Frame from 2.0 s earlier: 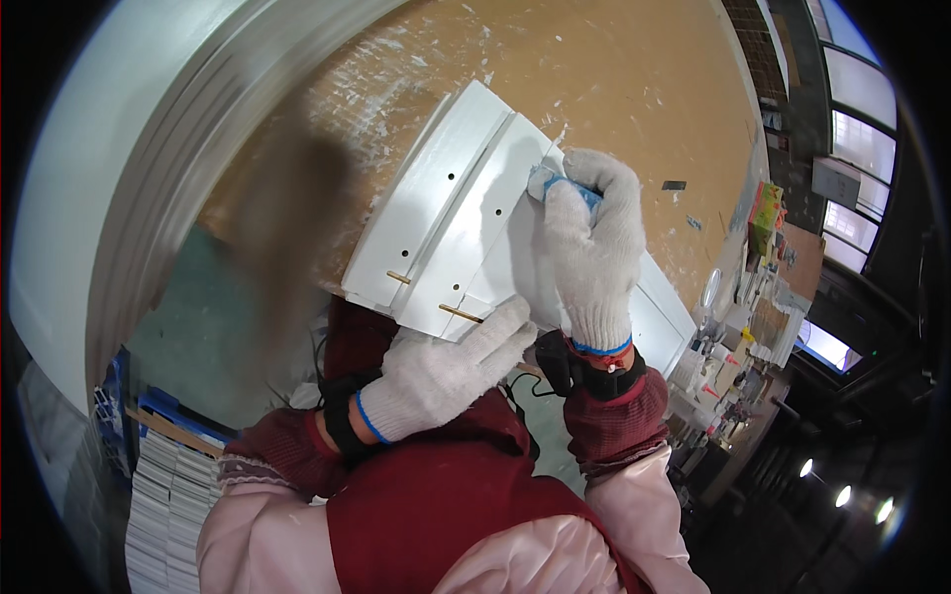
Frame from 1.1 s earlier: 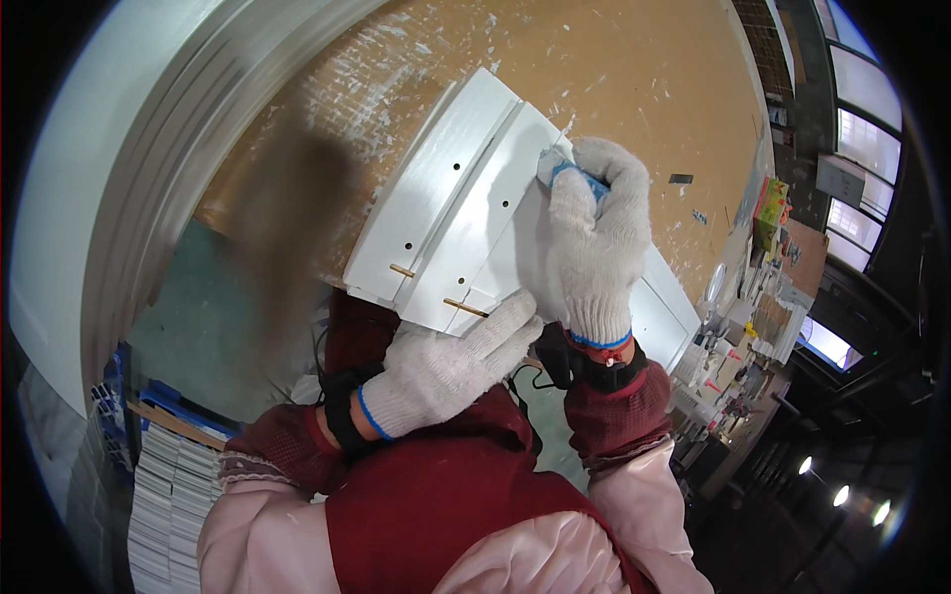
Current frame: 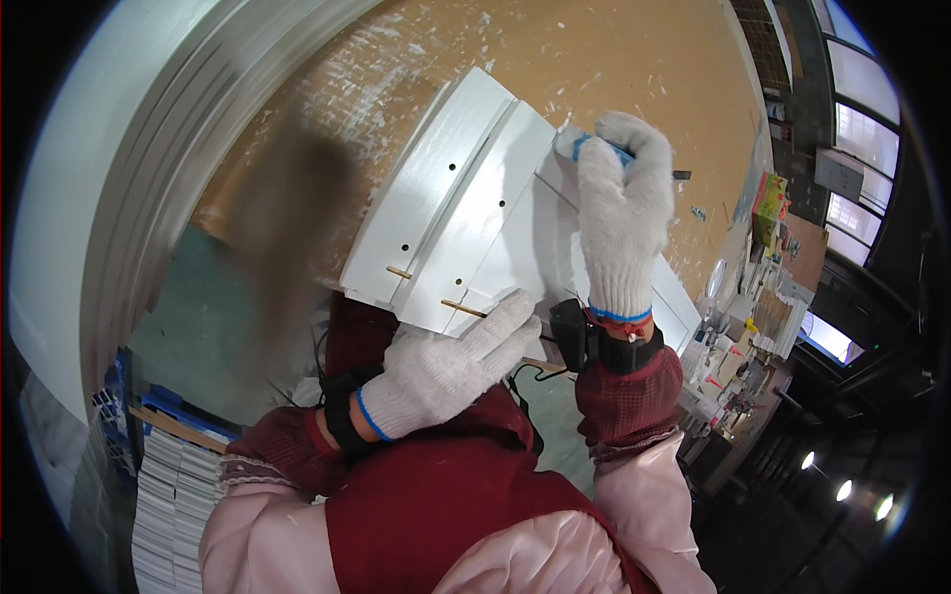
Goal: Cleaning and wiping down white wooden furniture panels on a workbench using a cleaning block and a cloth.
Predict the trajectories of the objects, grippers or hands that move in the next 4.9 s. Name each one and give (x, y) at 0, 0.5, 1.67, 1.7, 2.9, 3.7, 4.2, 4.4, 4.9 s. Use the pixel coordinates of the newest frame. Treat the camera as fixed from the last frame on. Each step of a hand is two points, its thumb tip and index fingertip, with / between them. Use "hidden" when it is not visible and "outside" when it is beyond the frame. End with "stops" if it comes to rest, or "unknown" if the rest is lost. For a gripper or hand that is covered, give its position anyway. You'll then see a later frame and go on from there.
small blue putty scraper: (588, 147) (549, 237) (518, 262) (519, 262) (485, 312) (501, 282) (494, 293) (493, 325) (490, 316)
left hand: (491, 353)/(517, 325) (487, 360)/(518, 338) (489, 362)/(516, 348) (489, 362)/(517, 348) (494, 360)/(503, 328) (501, 365)/(511, 327) (496, 359)/(511, 322) (501, 366)/(507, 329) (494, 363)/(502, 326)
right hand: (582, 152)/(590, 135) (552, 246)/(557, 216) (527, 261)/(532, 232) (523, 268)/(528, 239) (479, 319)/(489, 288) (506, 284)/(521, 257) (500, 297)/(519, 266) (485, 325)/(495, 297) (489, 329)/(509, 297)

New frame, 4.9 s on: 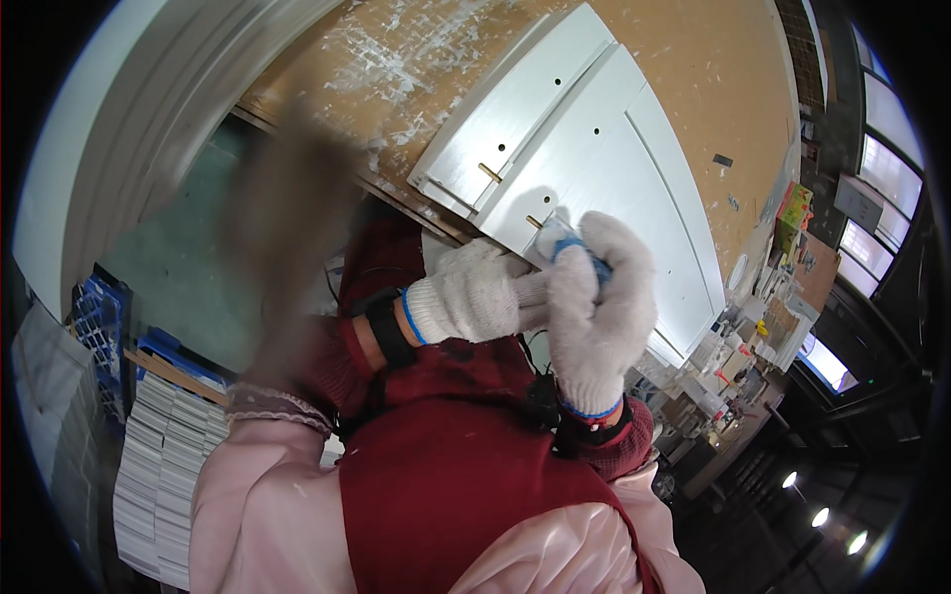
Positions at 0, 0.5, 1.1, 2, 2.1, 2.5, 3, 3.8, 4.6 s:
small blue putty scraper: (566, 247) (510, 286) (543, 277) (518, 245) (509, 235) (486, 228) (674, 79) (663, 64) (694, 207)
left hand: (547, 309)/(561, 269) (534, 307)/(540, 273) (537, 302)/(544, 264) (551, 310)/(567, 272) (555, 309)/(573, 271) (552, 298)/(568, 262) (560, 303)/(588, 276) (555, 302)/(583, 281) (536, 303)/(555, 295)
right hand: (564, 260)/(588, 230) (499, 293)/(506, 255) (529, 293)/(537, 244) (512, 267)/(517, 214) (509, 263)/(508, 203) (489, 253)/(477, 185) (675, 84)/(683, 65) (655, 65)/(664, 47) (700, 213)/(700, 192)

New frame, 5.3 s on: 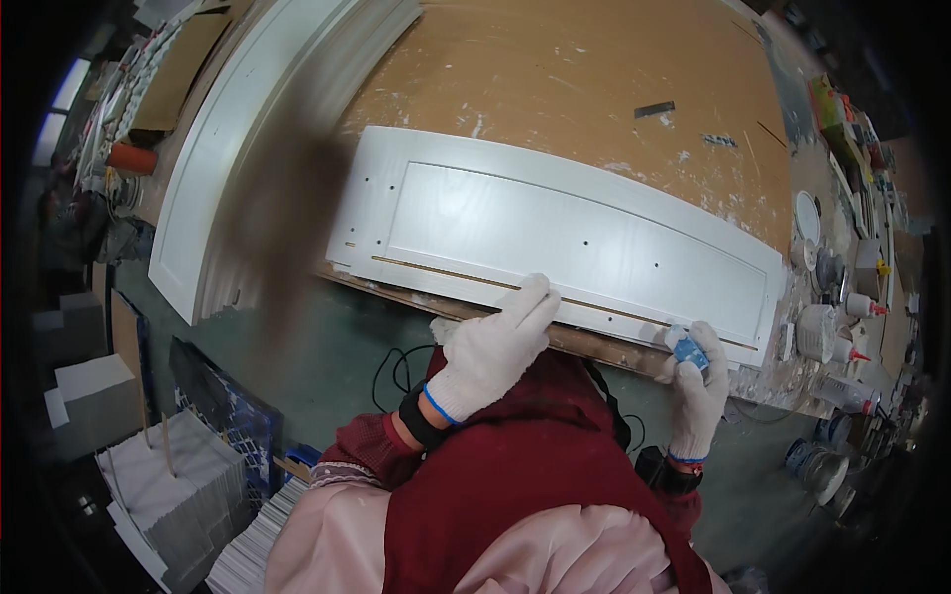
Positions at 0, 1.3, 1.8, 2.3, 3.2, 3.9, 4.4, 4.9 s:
small blue putty scraper: (685, 349) (774, 379) (786, 338) (785, 332) (770, 320) (774, 247) stops
left hand: (532, 337)/(547, 300) (529, 329)/(536, 279) (537, 325)/(536, 283) (534, 325)/(537, 287) (552, 345)/(555, 298) (566, 351)/(554, 314) stops
right hand: (681, 362)/(691, 325) (773, 386)/(781, 376) (786, 341)/(797, 330) (787, 337)/(795, 326) (772, 326)/(772, 311) (775, 251)/(776, 237) stops

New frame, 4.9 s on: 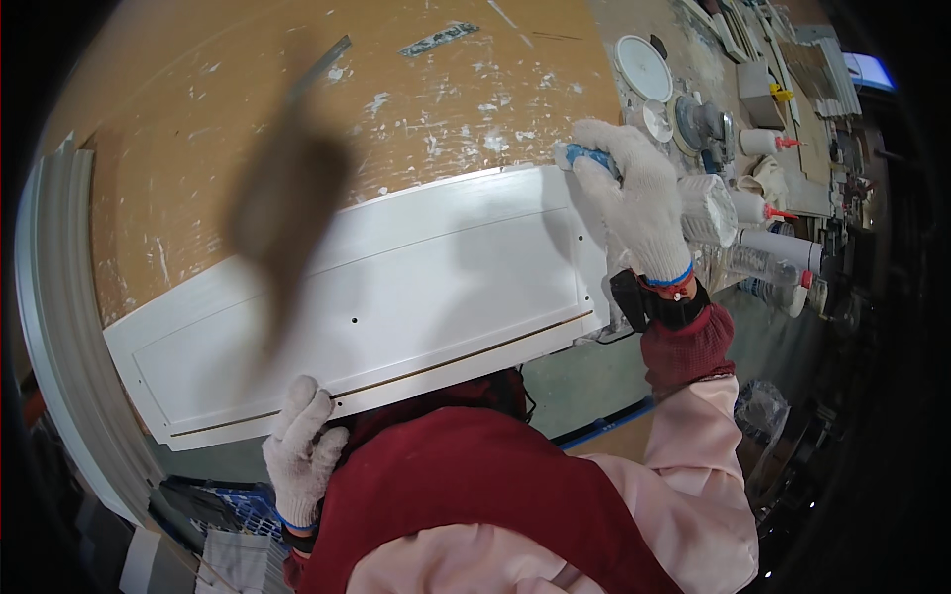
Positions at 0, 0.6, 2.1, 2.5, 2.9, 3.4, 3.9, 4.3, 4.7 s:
small blue putty scraper: (584, 157) (593, 188) (630, 307) (609, 321) (639, 330) (620, 323) (617, 324) (613, 328) (611, 331)
left hand: (343, 435)/(321, 398) (338, 434)/(317, 396) (336, 424)/(308, 385) (318, 423)/(309, 372) (320, 414)/(302, 364) (310, 405)/(295, 358) (309, 403)/(294, 359) (311, 403)/(296, 360) (304, 398)/(289, 355)
right hand: (582, 163)/(581, 133) (598, 198)/(598, 167) (631, 312)/(635, 284) (606, 327)/(619, 303) (633, 334)/(647, 313) (614, 328)/(632, 310) (610, 328)/(631, 309) (608, 333)/(625, 314) (613, 337)/(624, 322)

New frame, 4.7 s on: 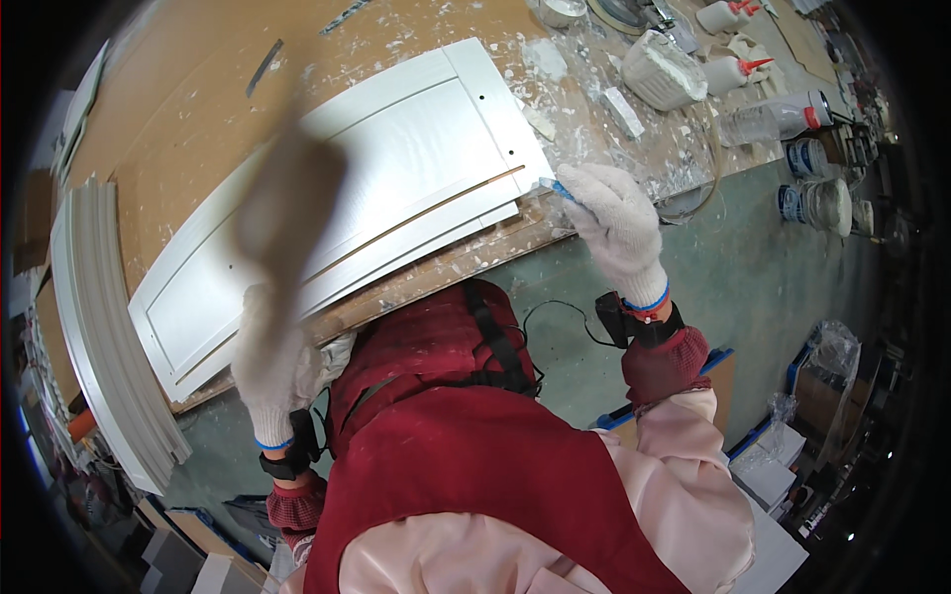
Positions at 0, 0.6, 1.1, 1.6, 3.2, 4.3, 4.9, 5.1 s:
small blue putty scraper: (562, 190) (564, 190) (564, 194) (552, 196) (568, 1) (645, 92) (639, 109) (603, 161)
left hand: (285, 337)/(268, 296) (281, 341)/(268, 301) (273, 342)/(253, 307) (271, 342)/(250, 312) (289, 346)/(269, 318) (284, 338)/(267, 302) stops
right hand: (575, 203)/(566, 169) (586, 204)/(567, 171) (573, 210)/(553, 192) (573, 217)/(551, 191) (562, 3)/outside (638, 98)/(641, 77) (637, 112)/(638, 93) (606, 166)/(603, 139)

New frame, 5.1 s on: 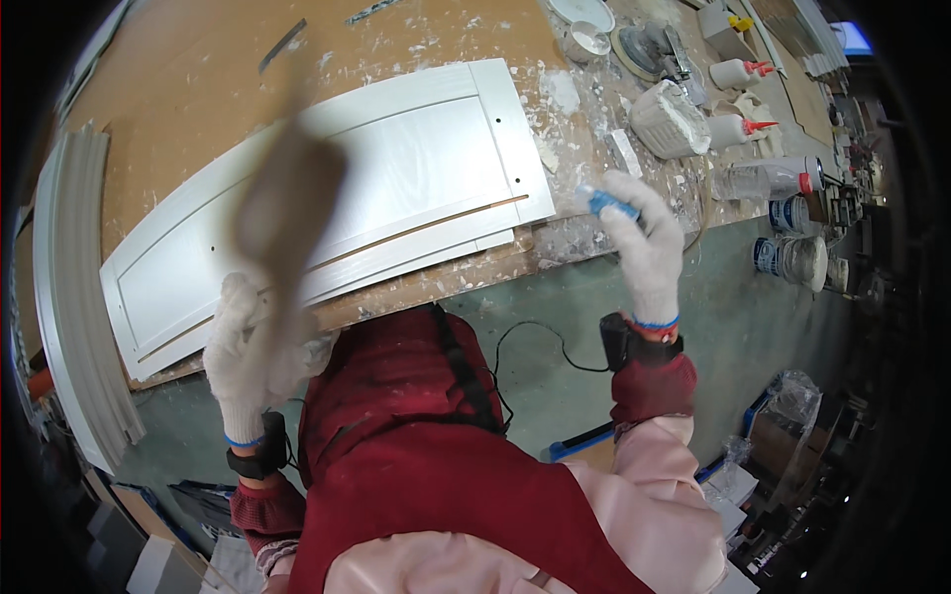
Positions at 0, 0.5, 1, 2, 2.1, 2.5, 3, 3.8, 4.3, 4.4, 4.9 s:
small blue putty scraper: (605, 203) (571, 222) (576, 222) (596, 212) (595, 205) (579, 189) (598, 243) (303, 314) (208, 352) (197, 352) (180, 339)
left hand: (259, 328)/(247, 286) (257, 328)/(243, 287) (259, 329)/(246, 284) (259, 328)/(245, 283) (260, 327)/(244, 283) (258, 327)/(243, 289) (268, 319)/(261, 307) (329, 360)/(324, 331) (216, 381)/(214, 348) (204, 378)/(202, 352) (216, 401)/(218, 364)
right hand: (607, 209)/(608, 182) (567, 234)/(575, 201) (569, 235)/(578, 202) (590, 220)/(603, 192) (592, 212)/(601, 188) (582, 197)/(585, 171) (600, 250)/(597, 228) (307, 327)/(300, 265) (205, 363)/(201, 299) (194, 372)/(196, 301) (176, 349)/(178, 320)

